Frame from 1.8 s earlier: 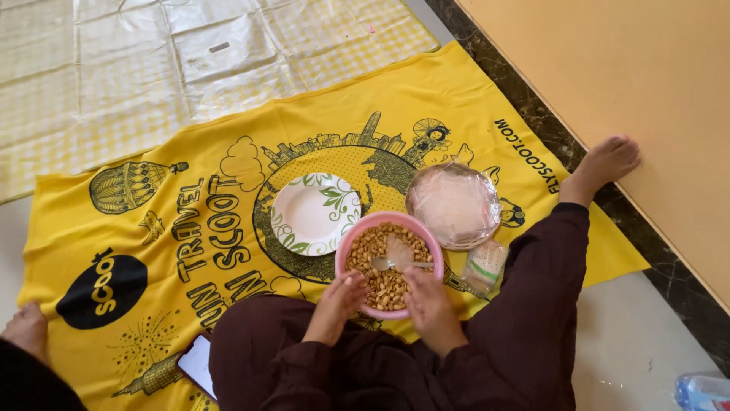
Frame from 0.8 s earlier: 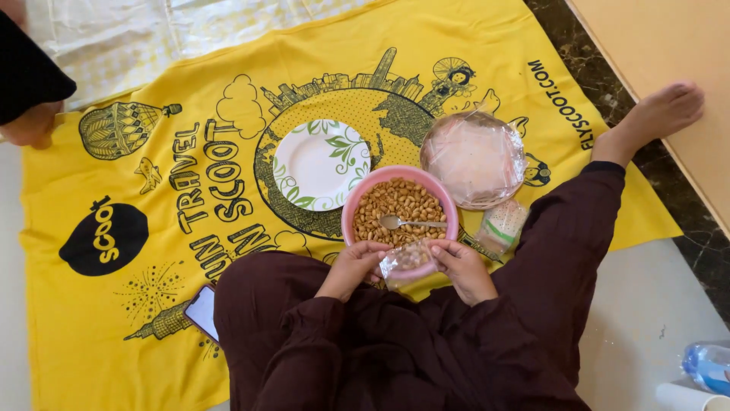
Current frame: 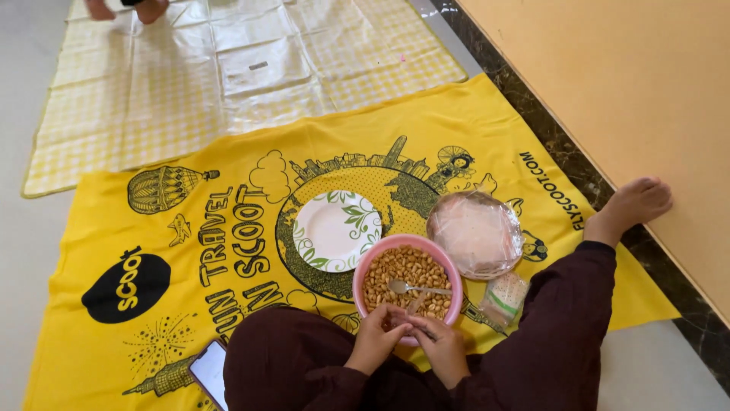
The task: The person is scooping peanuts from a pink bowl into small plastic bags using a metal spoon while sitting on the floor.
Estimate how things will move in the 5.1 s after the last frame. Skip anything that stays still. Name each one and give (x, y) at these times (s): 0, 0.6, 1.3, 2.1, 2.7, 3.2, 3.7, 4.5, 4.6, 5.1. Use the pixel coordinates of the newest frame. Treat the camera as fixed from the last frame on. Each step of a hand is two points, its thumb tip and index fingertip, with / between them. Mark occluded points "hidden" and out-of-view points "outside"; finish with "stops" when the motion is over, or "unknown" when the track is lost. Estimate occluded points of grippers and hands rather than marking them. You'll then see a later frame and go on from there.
small clear plastic bag: (407, 311) (399, 319) (398, 320) (397, 301) (392, 305) (400, 298) (408, 308) (410, 331) (411, 338) (423, 334)
left hand: (407, 329)/(403, 314) (400, 324)/(401, 317) (407, 328)/(406, 324) (409, 325)/(410, 317) (411, 319)/(408, 317) (411, 319)/(409, 316) (411, 321)/(408, 320) (419, 339)/(416, 304) (418, 338)/(416, 310) (419, 336)/(421, 311)
right hand: (412, 332)/(408, 318) (407, 335)/(405, 311) (411, 335)/(408, 306) (415, 329)/(418, 323) (415, 325)/(413, 320) (415, 317)/(415, 313) (414, 322)/(414, 316) (419, 326)/(414, 319) (418, 329)/(415, 328) (422, 335)/(420, 334)

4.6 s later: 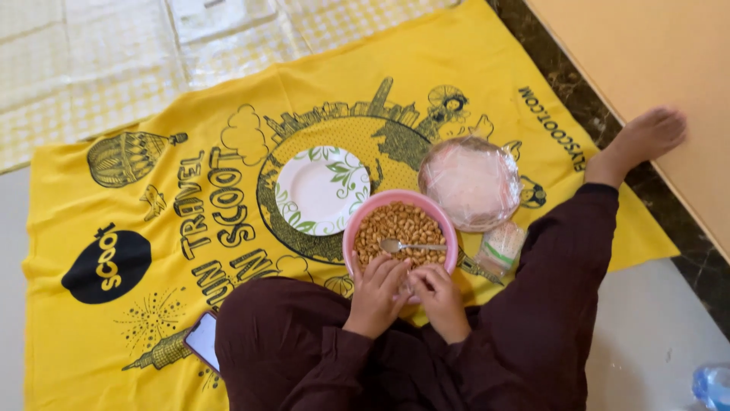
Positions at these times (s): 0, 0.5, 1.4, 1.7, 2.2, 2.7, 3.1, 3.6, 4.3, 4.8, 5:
small clear plastic bag: (406, 290) (418, 284) (402, 272) (401, 268) (403, 265) (401, 266) (408, 281) (379, 264) (355, 268) (356, 261) (359, 259)
metal spoon: (411, 245) (411, 245) (411, 245) (411, 245) (411, 245) (411, 245) (411, 245) (410, 249) (410, 250) (431, 250) (430, 250)
left hand: (413, 290)/(409, 263) (413, 287)/(415, 264) (380, 269)/(381, 259) (377, 263)/(380, 256) (376, 264)/(379, 256) (382, 273)/(374, 254) (407, 283)/(410, 269) (401, 279)/(380, 248) (334, 254)/(353, 241) (364, 259)/(356, 243) (374, 262)/(354, 238)
right hand: (412, 280)/(410, 279) (417, 285)/(416, 284) (424, 275)/(421, 271) (426, 274)/(423, 272) (429, 275)/(424, 272) (426, 276)/(422, 272) (413, 288)/(406, 279) (440, 263)/(438, 251) (439, 259)/(442, 250) (460, 247)/(460, 245) (461, 247)/(455, 240)

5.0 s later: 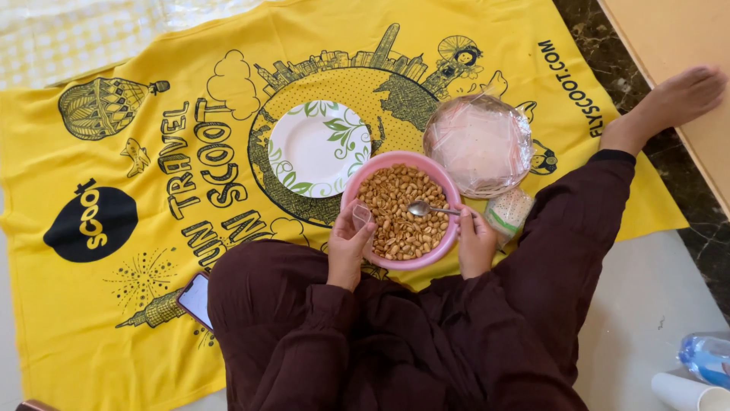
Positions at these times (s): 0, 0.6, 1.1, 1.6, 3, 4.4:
small clear plastic bag: (360, 220) (346, 221) (345, 219) (383, 232) (362, 216) (388, 228)
metal spoon: (436, 210) (406, 228) (412, 225) (445, 218) (411, 242) (425, 227)
left hand: (376, 224)/(355, 199) (358, 215)/(336, 200) (360, 216)/(337, 199) (399, 243)/(381, 212) (381, 223)/(353, 193) (408, 244)/(390, 210)
right hand: (465, 211)/(459, 204) (421, 231)/(416, 230) (437, 224)/(427, 221) (480, 219)/(470, 216) (422, 236)/(421, 237) (451, 239)/(442, 236)

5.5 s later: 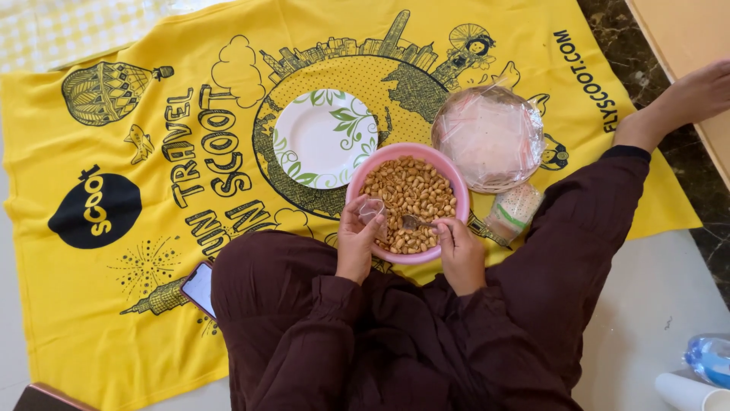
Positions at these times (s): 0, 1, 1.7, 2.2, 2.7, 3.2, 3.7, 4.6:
small clear plastic bag: (372, 215) (388, 221) (369, 212) (370, 212) (370, 213) (387, 219) (366, 213) (371, 213)
metal spoon: (423, 223) (440, 220) (430, 232) (419, 231) (430, 226) (444, 219) (441, 217) (423, 226)
left hand: (383, 216)/(365, 193) (409, 236)/(391, 204) (385, 219)/(362, 191) (390, 222)/(362, 193) (389, 222)/(363, 193) (407, 236)/(387, 200) (383, 217)/(362, 189) (385, 219)/(364, 191)
right hand: (443, 223)/(436, 223) (474, 225)/(463, 222) (450, 221)/(449, 226) (421, 236)/(422, 233) (463, 220)/(451, 220) (482, 225)/(469, 219) (476, 221)/(464, 218) (445, 224)/(439, 223)

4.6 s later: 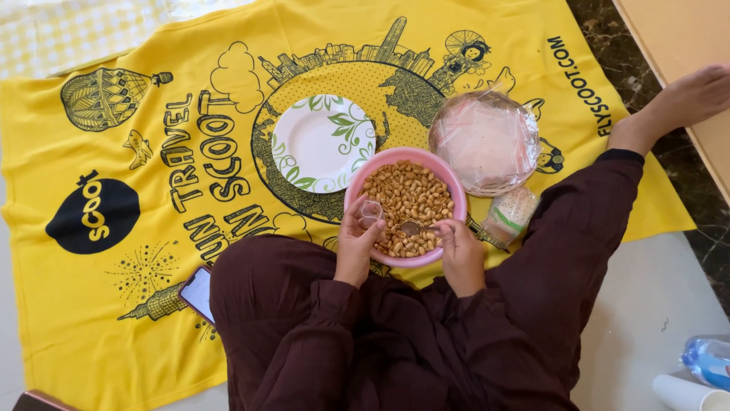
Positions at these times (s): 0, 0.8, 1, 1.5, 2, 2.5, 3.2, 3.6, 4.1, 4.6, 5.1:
small clear plastic bag: (370, 216) (378, 219) (388, 226) (391, 228) (391, 228) (368, 217) (374, 218) (375, 219) (380, 219) (387, 226) (383, 220)
metal spoon: (422, 228) (439, 225) (443, 222) (436, 227) (421, 224) (438, 238) (436, 231) (429, 229) (448, 220) (430, 223) (441, 211)
left hand: (384, 221)/(363, 194) (400, 236)/(378, 203) (410, 244)/(390, 207) (413, 246)/(395, 209) (411, 243)/(393, 207) (377, 219)/(363, 196) (395, 229)/(370, 194) (397, 231)/(370, 196) (401, 230)/(380, 196) (407, 237)/(390, 202) (401, 232)/(382, 198)
right hand: (443, 226)/(437, 225) (472, 219)/(459, 220) (481, 218)/(467, 217) (471, 228)/(458, 227) (455, 238)/(443, 235) (457, 223)/(454, 229) (467, 219)/(454, 221) (456, 220)/(445, 220) (484, 215)/(470, 215) (462, 229)/(453, 223) (482, 226)/(469, 220)

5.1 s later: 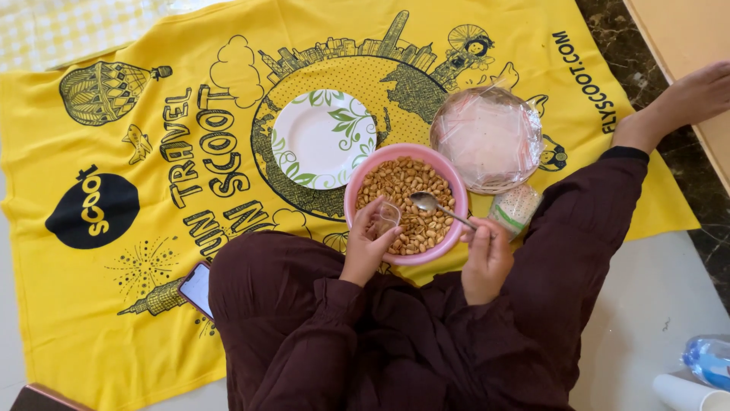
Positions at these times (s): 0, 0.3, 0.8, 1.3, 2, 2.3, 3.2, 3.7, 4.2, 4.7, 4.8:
small clear plastic bag: (384, 218) (369, 212) (361, 208) (361, 209) (374, 213) (387, 221) (375, 221) (369, 227) (381, 234) stops
metal spoon: (443, 210) (432, 226) (421, 225) (421, 227) (437, 221) (450, 215) (444, 208) (438, 216) (435, 214) (438, 219) (441, 220)
left hand: (402, 230)/(383, 196) (381, 216)/(364, 188) (377, 213)/(355, 189) (378, 213)/(354, 189) (390, 222)/(369, 193) (407, 234)/(387, 200) (367, 215)/(377, 192) (397, 230)/(381, 218) (406, 241)/(391, 228) (408, 248)/(397, 230) (408, 247)/(397, 231)
right hand: (484, 225)/(471, 219) (456, 220)/(449, 220) (444, 223)/(436, 220) (449, 226)/(439, 224) (468, 220)/(459, 218) (485, 225)/(474, 218) (479, 221)/(470, 215) (465, 218)/(459, 217) (456, 218)/(449, 217) (467, 218)/(459, 216) (470, 218)/(460, 217)

